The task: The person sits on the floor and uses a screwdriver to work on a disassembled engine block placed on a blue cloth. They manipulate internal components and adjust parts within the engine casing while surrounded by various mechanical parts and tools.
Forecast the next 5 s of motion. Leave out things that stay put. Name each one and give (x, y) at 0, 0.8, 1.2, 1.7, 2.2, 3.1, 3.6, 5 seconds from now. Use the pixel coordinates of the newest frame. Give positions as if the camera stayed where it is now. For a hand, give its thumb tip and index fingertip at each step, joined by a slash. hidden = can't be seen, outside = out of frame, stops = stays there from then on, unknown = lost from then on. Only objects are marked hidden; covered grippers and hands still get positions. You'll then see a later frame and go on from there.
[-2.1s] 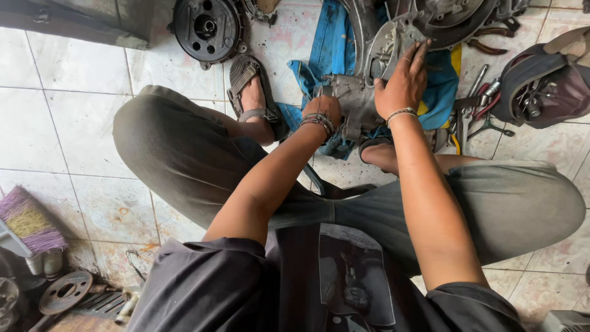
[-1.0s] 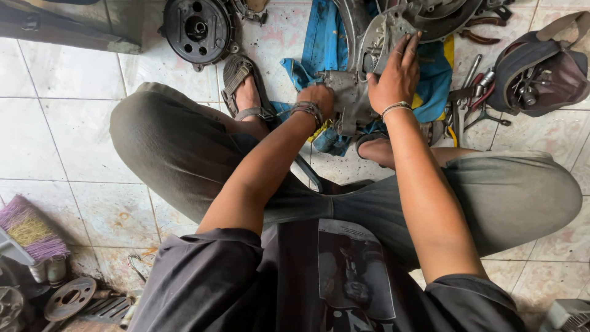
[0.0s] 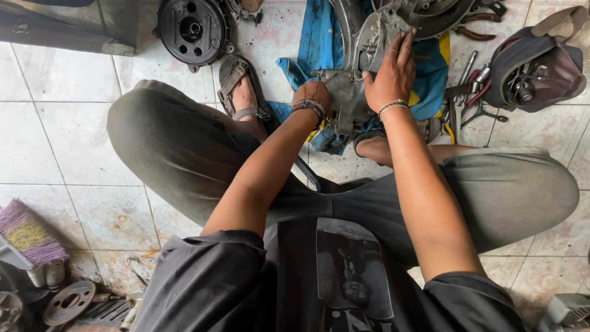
grey engine crankcase with crankshaft: (356, 76) (371, 73) (371, 73) (372, 63) (365, 64) (345, 64) (336, 68) (353, 75)
long steel screwdriver: hidden (356, 66) (454, 57) (433, 47) (444, 56) (375, 52) (363, 49) (406, 51)
left hand: (320, 94)/(321, 101) (366, 70)/(373, 63) (343, 48)/(343, 49) (392, 34)/(366, 11) (392, 50)/(348, 28) (355, 63)/(331, 37) (349, 68)/(319, 39) (311, 61)/(308, 31)
right hand: (363, 70)/(401, 32) (361, 99)/(365, 80) (439, 66)/(422, 80) (418, 55)/(393, 71) (434, 63)/(408, 69) (368, 51)/(356, 55) (351, 50)/(344, 62) (397, 48)/(402, 70)

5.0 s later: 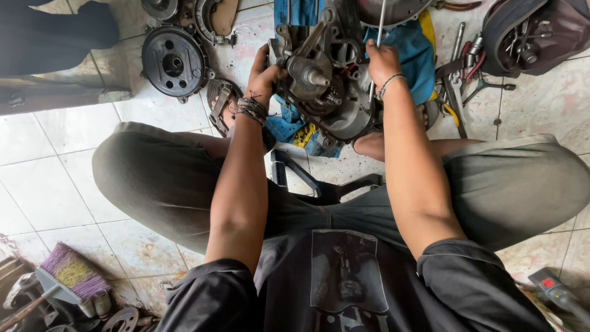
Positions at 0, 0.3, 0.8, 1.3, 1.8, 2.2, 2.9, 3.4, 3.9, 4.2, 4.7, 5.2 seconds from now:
grey engine crankcase with crankshaft: (326, 76) (321, 82) (309, 82) (310, 80) (314, 80) (318, 75) (303, 86) stops
long steel screwdriver: (379, 39) (378, 43) (402, 22) (387, 61) (362, 61) (360, 67) (364, 83) (355, 86) (356, 82) (350, 83) (347, 73) (347, 71)
left hand: (280, 71)/(274, 42) (280, 81)/(276, 50) (238, 48)/(258, 50) (258, 69)/(249, 42) (264, 69)/(260, 49) (263, 65)/(263, 42) (238, 50)/(262, 66) (239, 50)/(254, 62) (237, 50)/(252, 64) (236, 50)/(253, 63) (238, 50)/(252, 62) (241, 50)/(252, 61)
right hand: (370, 38)/(378, 59) (369, 45)/(369, 64) (394, 28)/(395, 50) (404, 88)/(396, 64) (378, 81)/(365, 61) (383, 85)/(365, 69) (385, 99)/(367, 84) (374, 108)/(358, 90) (381, 107)/(362, 89) (375, 106)/(357, 88) (374, 99)/(354, 79) (376, 93)/(354, 81)

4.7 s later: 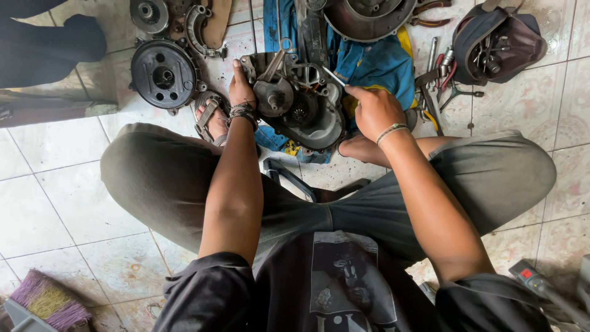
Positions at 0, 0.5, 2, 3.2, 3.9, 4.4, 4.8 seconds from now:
long steel screwdriver: (339, 81) (340, 80) (340, 64) (340, 92) (336, 85) stops
right hand: (366, 105)/(346, 87) (368, 100)/(346, 89) (369, 65)/(348, 66) (361, 116)/(346, 101) (354, 109)/(340, 94) stops

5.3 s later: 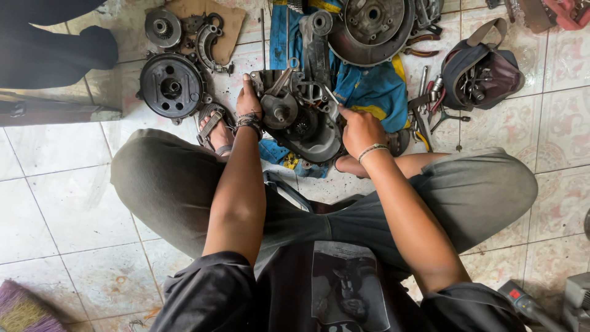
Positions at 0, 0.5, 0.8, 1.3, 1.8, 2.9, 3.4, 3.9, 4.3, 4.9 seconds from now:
long steel screwdriver: (336, 100) (334, 92) (334, 89) (333, 87) (334, 88) (332, 86) (331, 85) (335, 93) stops
right hand: (352, 124)/(341, 109) (350, 117)/(340, 102) (349, 115)/(337, 99) (350, 112)/(337, 97) (351, 113)/(338, 98) (349, 111)/(336, 96) (348, 109)/(335, 94) (353, 114)/(339, 103) (357, 114)/(341, 106) (358, 109)/(339, 101)

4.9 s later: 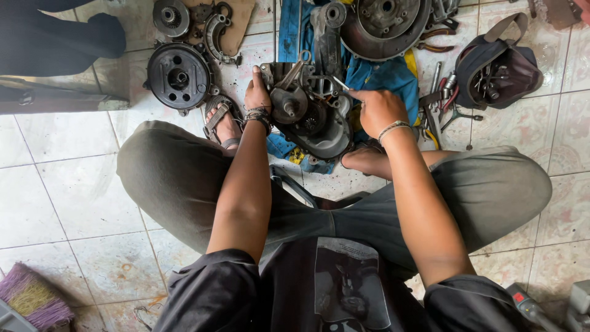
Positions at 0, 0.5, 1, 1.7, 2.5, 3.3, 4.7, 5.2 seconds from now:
long steel screwdriver: (345, 87) (340, 77) (337, 78) (335, 73) (340, 81) (337, 80) (337, 71) (336, 78)
right hand: (368, 104)/(349, 95) (364, 91)/(348, 84) (350, 93)/(338, 89) (352, 89)/(339, 82) (366, 91)/(353, 86) (360, 96)/(346, 87) (354, 92)/(342, 80) (348, 99)/(342, 89)

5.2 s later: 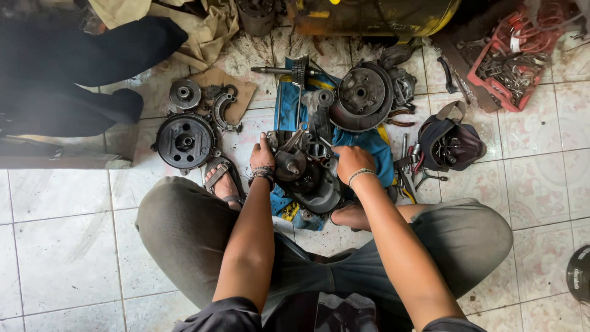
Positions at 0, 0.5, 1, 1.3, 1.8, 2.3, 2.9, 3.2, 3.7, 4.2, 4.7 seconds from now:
long steel screwdriver: (328, 145) (327, 135) (329, 143) (331, 147) (331, 135) (329, 142) (329, 139) (330, 137) (329, 131) (331, 142) (334, 142)
right hand: (339, 161)/(333, 153) (340, 153)/(333, 141) (345, 156)/(333, 149) (350, 162)/(337, 155) (346, 150)/(338, 141) (346, 157)/(336, 148) (346, 154)/(337, 145) (345, 152)/(336, 143) (343, 150)/(334, 140) (347, 160)/(338, 150) (348, 160)/(338, 149)

